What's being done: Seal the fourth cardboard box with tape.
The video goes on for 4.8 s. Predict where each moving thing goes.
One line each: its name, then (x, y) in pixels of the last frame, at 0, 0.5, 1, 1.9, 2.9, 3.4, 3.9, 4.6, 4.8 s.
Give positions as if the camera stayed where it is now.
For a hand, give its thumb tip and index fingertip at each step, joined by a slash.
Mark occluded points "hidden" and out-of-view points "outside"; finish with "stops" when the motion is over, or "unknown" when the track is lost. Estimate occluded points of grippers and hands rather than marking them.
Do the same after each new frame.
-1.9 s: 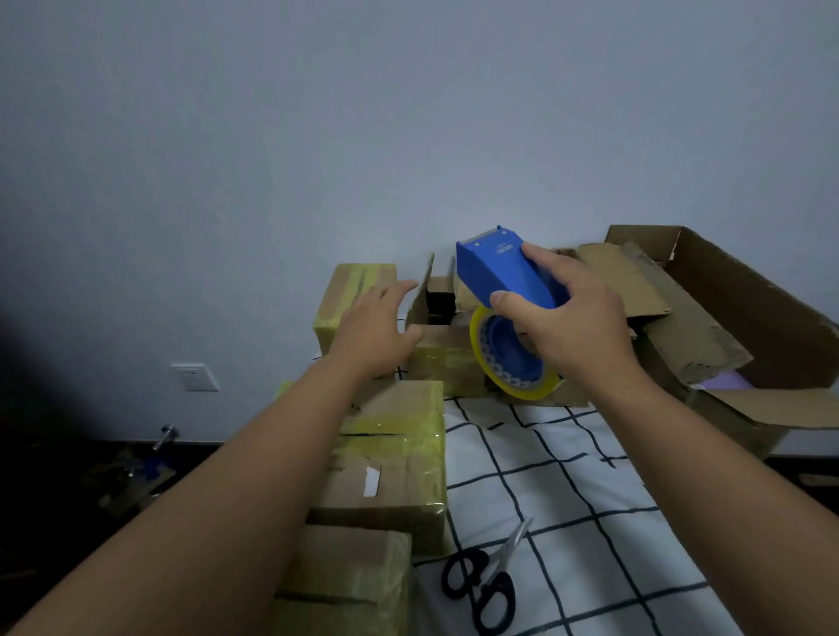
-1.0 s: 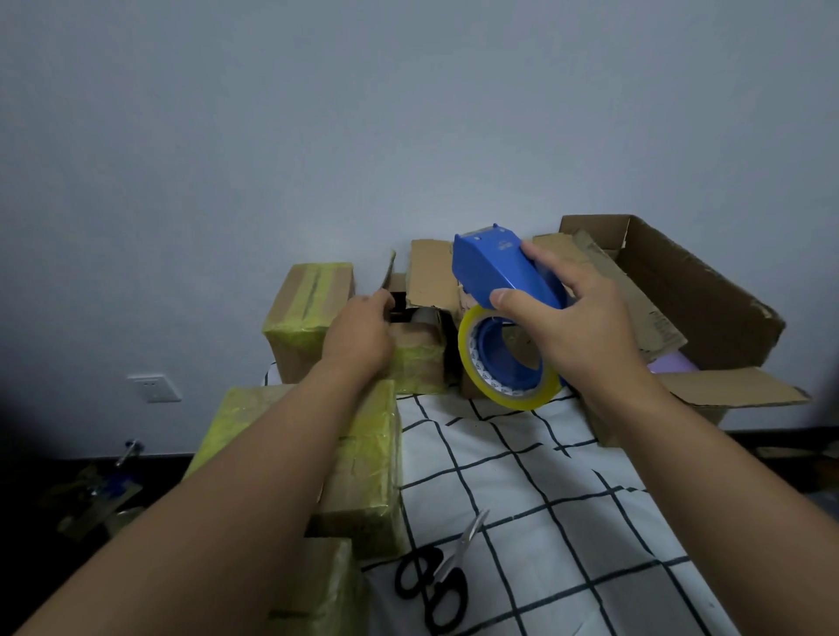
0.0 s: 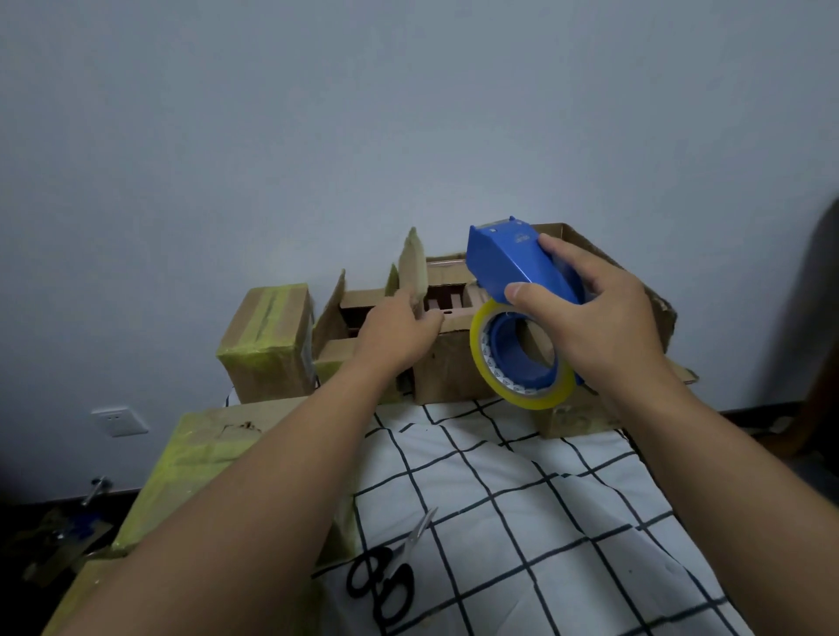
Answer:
blue tape dispenser with yellow tape roll: (519, 306) (547, 311) (494, 315) (485, 316) (492, 296) (605, 289) hidden outside outside
small cardboard box with yellow tape and barcode: (349, 341) (349, 341) (368, 349) (364, 342) (335, 281) (353, 422) outside outside outside
left hand: (439, 306)/(416, 285) (427, 306)/(418, 291) (382, 320)/(363, 312) (341, 306)/(343, 333) (288, 225)/(304, 243) (207, 287)/(235, 288) (443, 525)/(476, 543) outside outside
right hand: (512, 284)/(542, 229) (538, 293)/(566, 234) (482, 300)/(508, 243) (473, 302)/(499, 243) (482, 281)/(516, 210) (600, 248)/(653, 102) unknown

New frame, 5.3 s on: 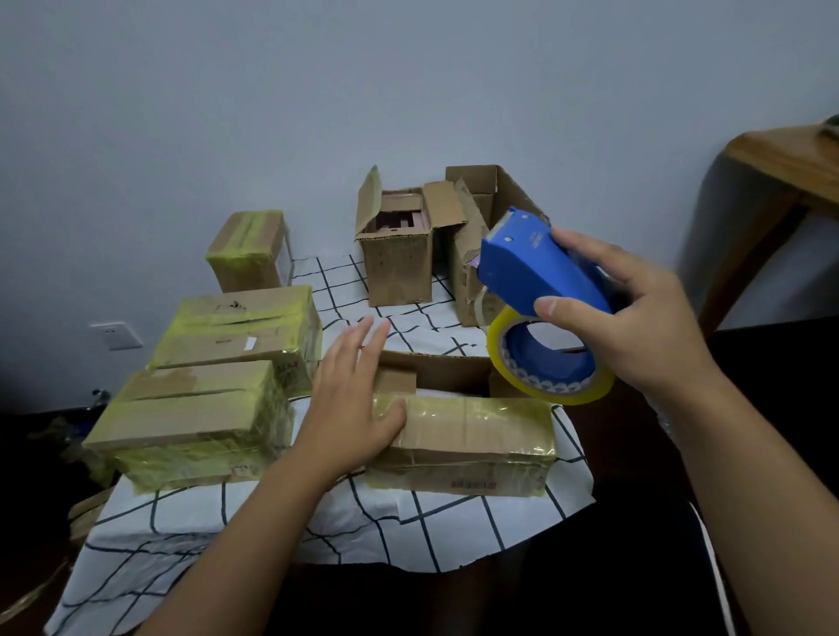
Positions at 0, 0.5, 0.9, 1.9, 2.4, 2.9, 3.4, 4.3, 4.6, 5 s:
blue tape dispenser with yellow tape roll: (541, 302) (534, 325) (472, 354) (472, 355) (460, 361) (456, 360) (492, 377) (474, 387) stops
left hand: (400, 397)/(386, 320) (404, 405)/(409, 387) (403, 411)/(409, 409) (401, 352)/(409, 350) (374, 358)/(380, 360) (378, 368)/(380, 369) (359, 381)/(361, 385) (361, 399)/(365, 408) (363, 394)/(367, 406) (359, 398)/(351, 396)
right hand: (545, 304)/(556, 229) (533, 332)/(540, 258) (457, 360)/(447, 295) (463, 364)/(445, 301) (449, 371)/(427, 306) (441, 372)/(421, 311) (470, 381)/(439, 329) (445, 391)/(415, 349) stops

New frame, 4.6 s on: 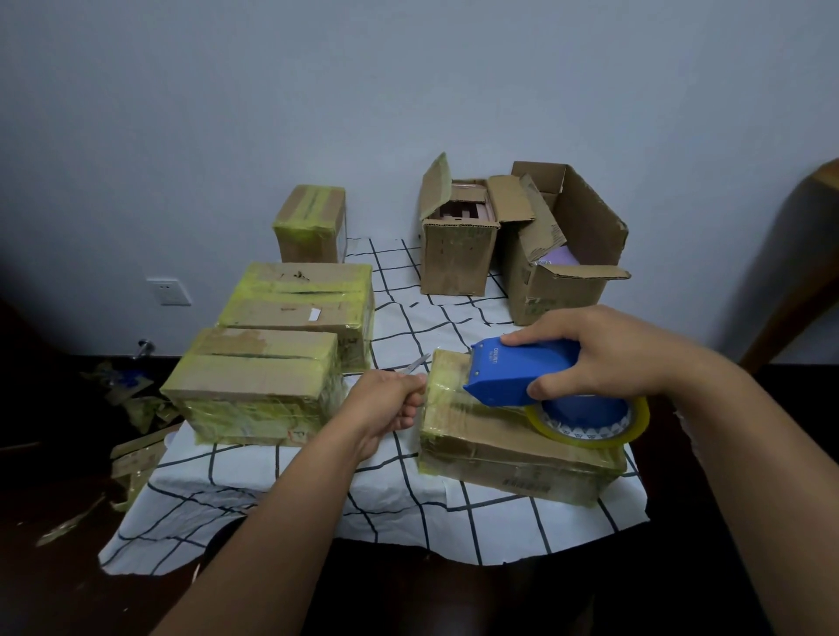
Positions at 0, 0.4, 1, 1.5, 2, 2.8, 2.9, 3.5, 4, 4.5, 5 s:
blue tape dispenser with yellow tape roll: (553, 386) (552, 386) (551, 387) (522, 362) (518, 365) (572, 383) (570, 384) (565, 385) (570, 384) (601, 403) (651, 438)
small cardboard box with yellow tape and barcode: (511, 435) (511, 435) (515, 437) (485, 419) (491, 423) (492, 417) (492, 417) (492, 416) (491, 415) stops
left hand: (425, 378)/(430, 391) (421, 382)/(412, 379) (474, 430)/(459, 376) (434, 394)/(417, 337) (474, 392)/(451, 329) (466, 388)/(441, 334) (466, 392)/(446, 345) (495, 411)/(476, 355) (493, 412)/(473, 356) (496, 412)/(476, 355) (510, 418)/(485, 362)
right hand: (520, 384)/(493, 339) (519, 385)/(488, 339) (514, 383)/(487, 339) (490, 352)/(474, 302) (485, 349)/(470, 306) (537, 371)/(515, 325) (534, 370)/(513, 325) (526, 368)/(508, 324) (534, 371)/(512, 326) (566, 391)/(540, 344) (617, 428)/(592, 370)

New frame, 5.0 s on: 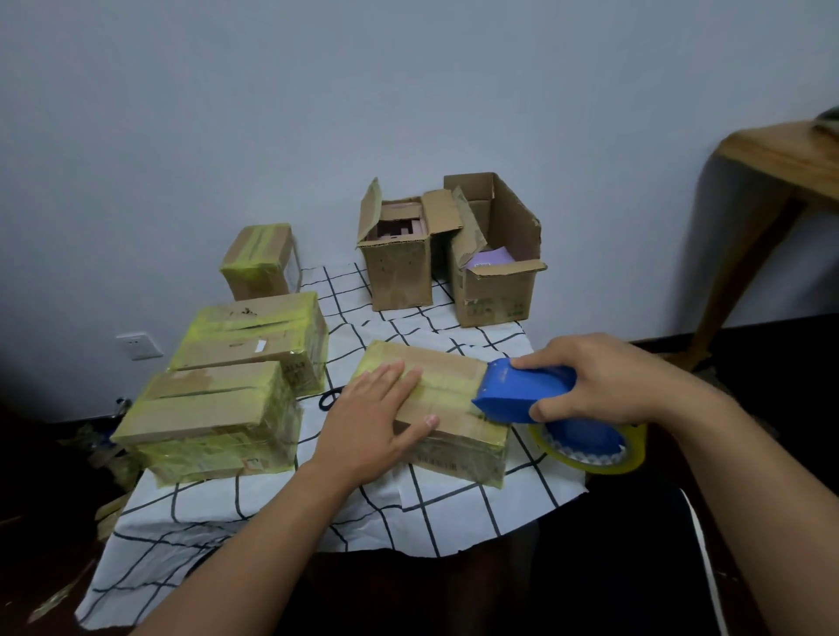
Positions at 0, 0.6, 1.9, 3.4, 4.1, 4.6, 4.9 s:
blue tape dispenser with yellow tape roll: (557, 410) (556, 417) (521, 444) (558, 504) (544, 489) (549, 475) (546, 467)
small cardboard box with yellow tape and barcode: (435, 409) (430, 408) (421, 372) stops
left hand: (434, 412)/(418, 366) (473, 448)/(436, 383) (463, 441)/(470, 396) (464, 437)/(488, 392) (483, 419)/(480, 384) (482, 419)/(481, 382) (479, 415)/(482, 378)
right hand: (524, 406)/(505, 357) (526, 417)/(509, 364) (504, 443)/(516, 380) (528, 489)/(535, 423) (494, 458)/(505, 433) (485, 454)/(510, 439) (485, 455)/(511, 438)

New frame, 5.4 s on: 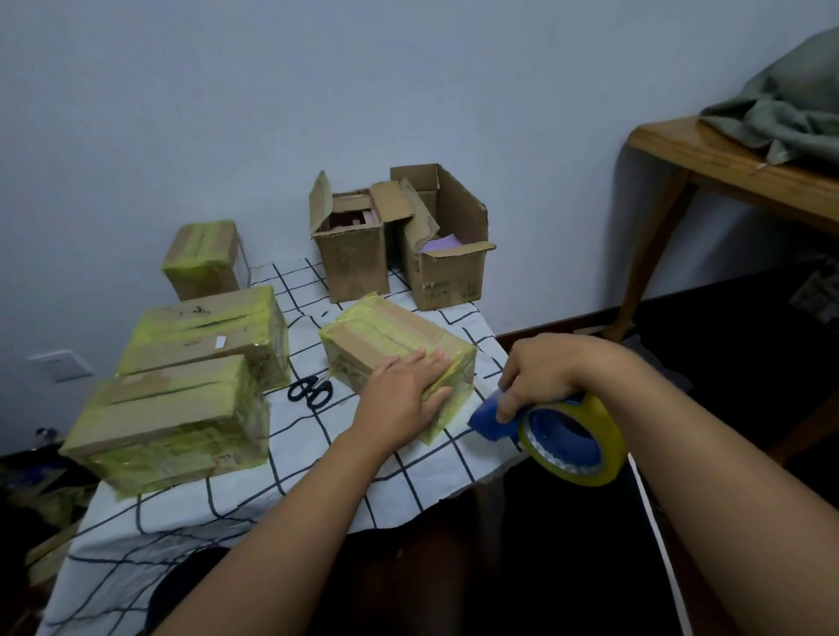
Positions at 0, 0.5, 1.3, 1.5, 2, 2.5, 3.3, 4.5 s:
blue tape dispenser with yellow tape roll: (548, 428) (523, 368) (480, 349) stops
left hand: (450, 382)/(450, 347) (426, 398)/(418, 357) (432, 403)/(419, 363) (426, 397)/(416, 348) (419, 403)/(409, 373) (421, 389)/(411, 375) (425, 396)/(416, 370) (423, 395)/(420, 370)
right hand: (493, 421)/(516, 408) (497, 340)/(499, 308) (467, 337)/(491, 308) stops

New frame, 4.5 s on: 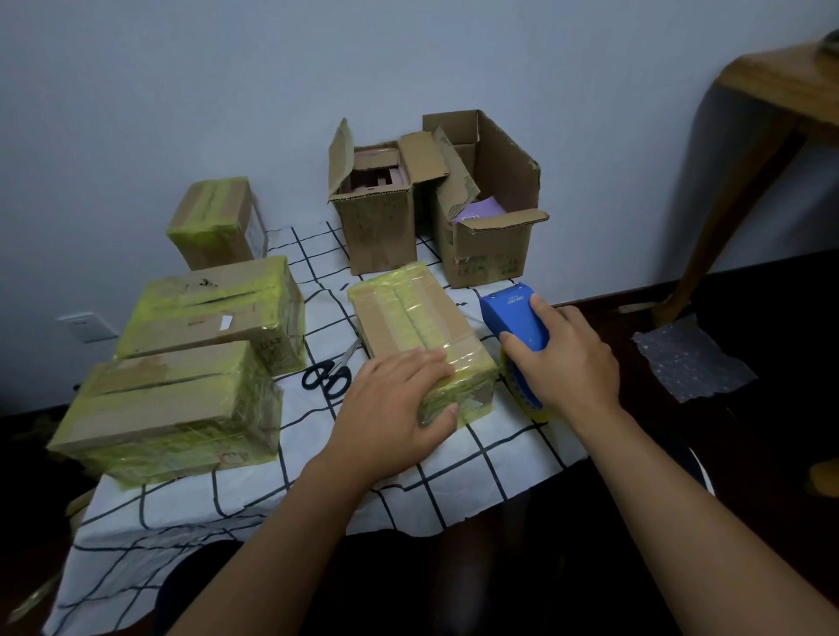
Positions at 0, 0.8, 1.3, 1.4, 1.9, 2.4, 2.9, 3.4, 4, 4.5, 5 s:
blue tape dispenser with yellow tape roll: (520, 342) (521, 341) (520, 341) (519, 340) (518, 338) (519, 339) (519, 339) (519, 342) (520, 342) (520, 340) (526, 384)
small cardboard box with yellow tape and barcode: (419, 338) (430, 351) (431, 351) (432, 349) (428, 352) (429, 353) (430, 354) (426, 341) (418, 330) (430, 337) (416, 379)
left hand: (454, 403)/(450, 368) (423, 330)/(422, 313) (425, 322)/(409, 288) (426, 318)/(405, 283) (400, 270)/(391, 272) (395, 272)/(397, 265) (402, 271)/(402, 267) (473, 404)/(464, 346) (417, 388)/(445, 351) (421, 398)/(454, 355) (414, 469)/(449, 419)
right hand: (507, 330)/(539, 293) (509, 329)/(538, 293) (509, 330)/(538, 295) (510, 329)/(539, 294) (507, 330)/(538, 293) (508, 329)/(538, 293) (507, 329)/(539, 293) (509, 329)/(537, 295) (510, 329)/(541, 295) (509, 328)/(538, 295) (506, 365)/(532, 322)

